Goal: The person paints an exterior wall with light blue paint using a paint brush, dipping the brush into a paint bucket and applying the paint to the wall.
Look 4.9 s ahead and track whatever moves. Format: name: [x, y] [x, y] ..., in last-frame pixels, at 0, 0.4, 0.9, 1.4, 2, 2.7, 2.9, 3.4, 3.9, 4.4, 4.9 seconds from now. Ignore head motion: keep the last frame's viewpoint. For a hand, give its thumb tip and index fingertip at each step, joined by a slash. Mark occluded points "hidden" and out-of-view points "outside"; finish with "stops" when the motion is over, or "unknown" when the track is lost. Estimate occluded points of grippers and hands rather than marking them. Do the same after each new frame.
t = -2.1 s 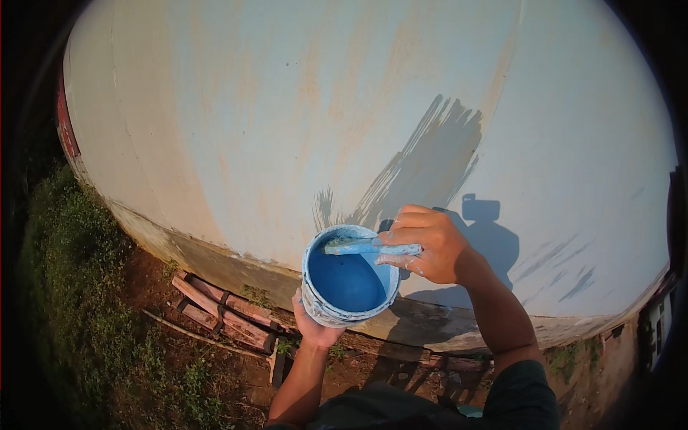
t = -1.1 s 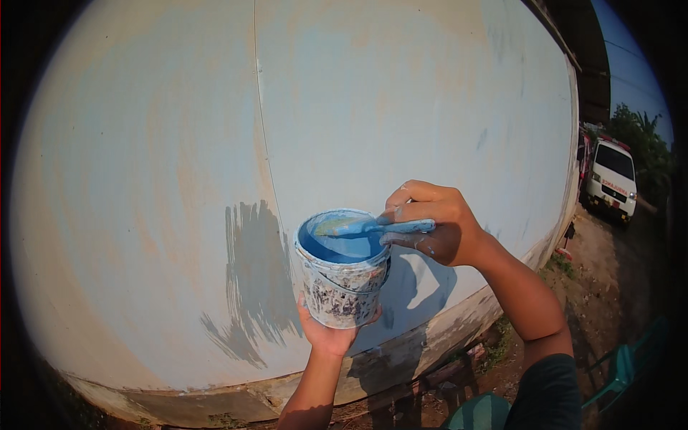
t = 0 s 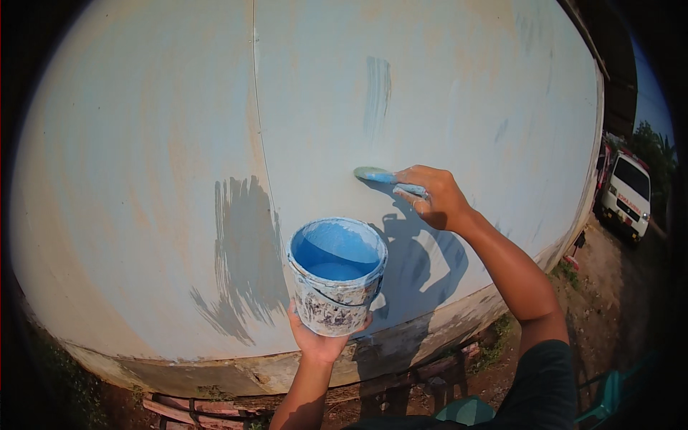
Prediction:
paint bucket with blue paint: [337, 276] [353, 287] [353, 312] [330, 327] [342, 343] [381, 353] [387, 357] [403, 352] [430, 350] [421, 333] [390, 317]
blue-handled paint brush: [389, 180] [399, 79] [409, 153] [373, 260] [399, 167] [401, 334] [406, 343] [418, 336] [458, 332] [448, 312] [421, 283]
left hand: [290, 297]/[329, 273] [307, 306]/[343, 285] [309, 326]/[341, 308] [292, 331]/[321, 319] [300, 335]/[332, 331] [338, 335]/[369, 336] [343, 337]/[374, 336] [355, 338]/[385, 332] [382, 343]/[411, 332] [374, 327]/[404, 318] [344, 316]/[377, 310]
right hand: [401, 188]/[395, 174] [410, 103]/[406, 86] [417, 168]/[417, 156] [387, 283]/[379, 272] [406, 191]/[409, 175] [417, 330]/[423, 322] [414, 346]/[421, 337] [422, 346]/[427, 331] [460, 338]/[464, 323] [454, 317]/[458, 302] [437, 288]/[442, 277]

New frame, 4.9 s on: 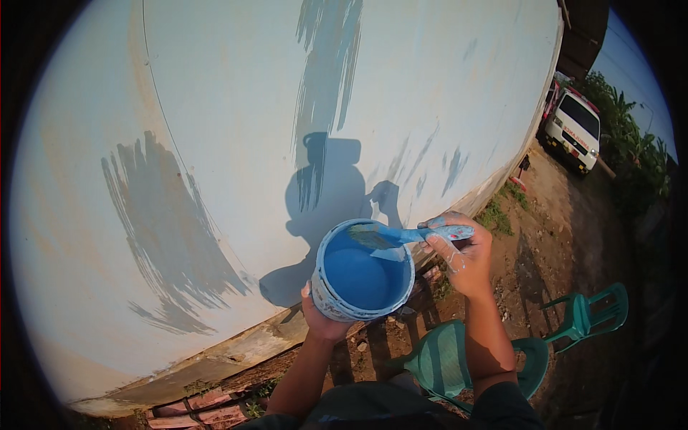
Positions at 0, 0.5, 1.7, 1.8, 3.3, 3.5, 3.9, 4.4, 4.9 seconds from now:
paint bucket with blue paint: [362, 271] [322, 265] [207, 262] [208, 262] [209, 287] [213, 289] [225, 287] [226, 289] [213, 316]
blue-handled paint brush: [406, 234] [350, 243] [256, 29] [254, 34] [144, 178] outside [173, 171] hidden [197, 158]
left hand: [308, 280]/[344, 264] [280, 279]/[313, 256] [179, 309]/[199, 264] [179, 309]/[200, 264] [176, 320]/[201, 284] [177, 324]/[206, 284] [184, 324]/[216, 280] [189, 330]/[221, 283] [189, 362]/[202, 317]
right hand: [428, 239]/[432, 225] [365, 272]/[367, 251] [281, 78]/[258, 48] [280, 85]/[257, 58] [167, 193]/[141, 175] [148, 16]/[144, 2] [206, 194]/[172, 188] unknown

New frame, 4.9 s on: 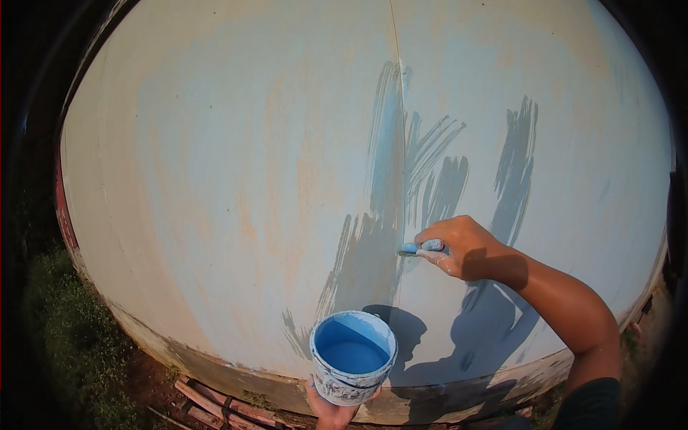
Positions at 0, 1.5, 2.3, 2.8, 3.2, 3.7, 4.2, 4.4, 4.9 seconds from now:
paint bucket with blue paint: [353, 357] [504, 339] [527, 338] [533, 325] [539, 311] [560, 289] [594, 252] [579, 246] [570, 214]
blue-handled paint brush: [419, 248] [564, 250] [570, 267] [608, 180] [583, 267] [616, 155] [609, 138] [609, 136] [610, 132]
left hand: [307, 375]/[341, 353] [462, 346]/[493, 336] [492, 346]/[519, 334] [504, 332]/[526, 323] [512, 318]/[535, 310] [538, 291]/[559, 281] [573, 243]/[592, 236] [561, 241]/[578, 241] [553, 215]/[566, 209]
right hand: [428, 256]/[419, 240] [569, 259]/[568, 250] [580, 277]/[579, 267] [610, 194]/[611, 185] [590, 272]/[588, 266] [620, 166]/[619, 159] [617, 156]/[616, 143] [617, 154]/[615, 141] [621, 148]/[616, 132]

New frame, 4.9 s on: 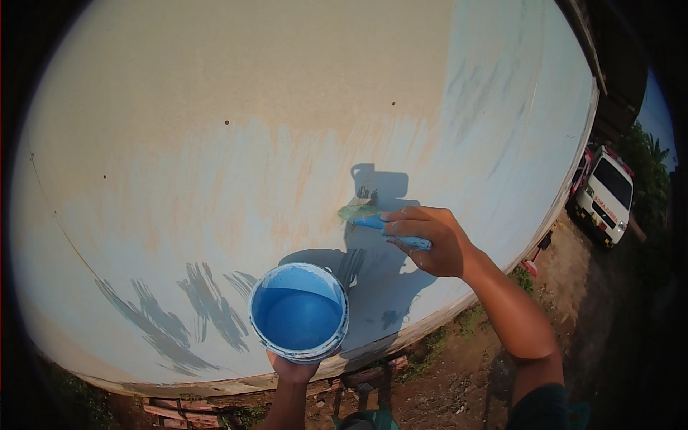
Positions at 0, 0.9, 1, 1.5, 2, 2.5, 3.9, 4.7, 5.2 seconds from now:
paint bucket with blue paint: [299, 313] [282, 311] [280, 315] [276, 324] [259, 342] [264, 343] [337, 346] [328, 327] [308, 243]
blue-handled paint brush: [381, 225] [369, 262] [376, 223] [384, 202] [376, 165] [343, 281] [391, 321] [390, 320] [429, 165]
left hand: [267, 326]/[296, 307] [253, 332]/[287, 307] [250, 338]/[284, 310] [242, 351]/[277, 316] [225, 372]/[256, 335] [228, 371]/[255, 337] [284, 370]/[308, 344] [280, 358]/[309, 327] [238, 288]/[291, 239]
right hand: [398, 247]/[388, 234] [389, 283]/[372, 275] [400, 248]/[384, 236] [398, 242]/[389, 225] [392, 205]/[381, 187] [357, 299]/[347, 290] [412, 306]/[410, 303] [420, 325]/[415, 315] [454, 218]/[451, 179]

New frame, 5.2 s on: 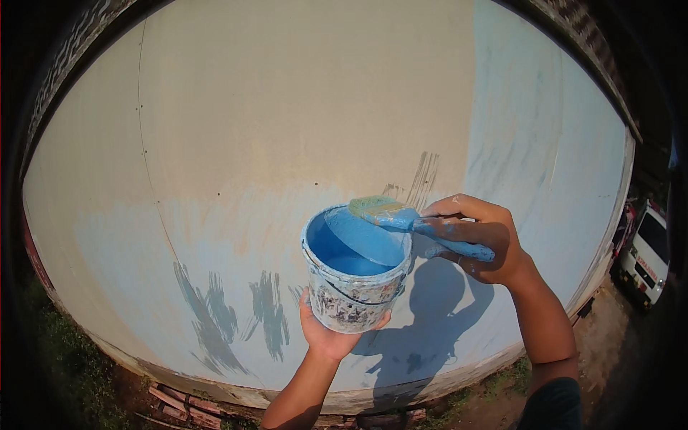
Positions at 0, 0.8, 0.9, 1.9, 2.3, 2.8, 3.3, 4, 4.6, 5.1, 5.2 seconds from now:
paint bucket with blue paint: [356, 268] [292, 273] [289, 278] [297, 317] [285, 320] [284, 320] [289, 315] [285, 319] [304, 340] [304, 350] [306, 349]
blue-handled paint brush: [415, 224] [354, 178] [356, 203] [359, 278] [405, 135] [365, 294] [405, 206] [389, 261] [359, 286] [331, 328] [337, 317]
left hand: [305, 286]/[345, 264] [255, 299]/[288, 272] [248, 303]/[281, 276] [260, 337]/[289, 316] [251, 342]/[283, 321] [251, 343]/[281, 321] [258, 340]/[288, 318] [258, 340]/[288, 318] [260, 360]/[282, 339] [255, 373]/[273, 349] [257, 373]/[277, 349]
right hand: [433, 253]/[418, 229] [375, 195]/[355, 182] [377, 216]/[357, 204] [366, 293]/[358, 286] [412, 165]/[401, 147] [378, 301]/[369, 293] [406, 233]/[400, 219] [390, 282]/[385, 275] [369, 289]/[367, 282] [332, 327]/[334, 321] [342, 318]/[342, 312]

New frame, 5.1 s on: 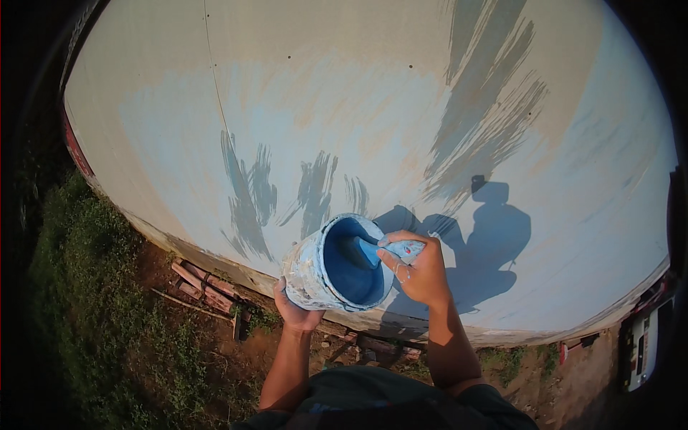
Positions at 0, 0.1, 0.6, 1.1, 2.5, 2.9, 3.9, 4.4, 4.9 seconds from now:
paint bucket with blue paint: [339, 263] [341, 262] [348, 260] [344, 265] [312, 237] [285, 253] [302, 251] [301, 258] [310, 254]
blue-handled paint brush: [380, 253] [391, 242] [391, 253] [398, 254] [386, 55] [368, 114] [435, 54] [412, 182] [393, 223]
left hand: [276, 277]/[305, 252] [279, 277]/[309, 254] [294, 274]/[325, 254] [292, 280]/[325, 260] [262, 260]/[295, 235] [241, 277]/[269, 250] [252, 274]/[287, 248] [252, 280]/[286, 253] [263, 276]/[296, 250]
right hand: [382, 252]/[386, 245] [397, 245]/[399, 237] [395, 269]/[401, 260] [410, 267]/[415, 258] [394, 79]/[382, 61] [377, 130]/[367, 109] [447, 82]/[437, 54] [424, 201]/[417, 188] [398, 232]/[392, 222]

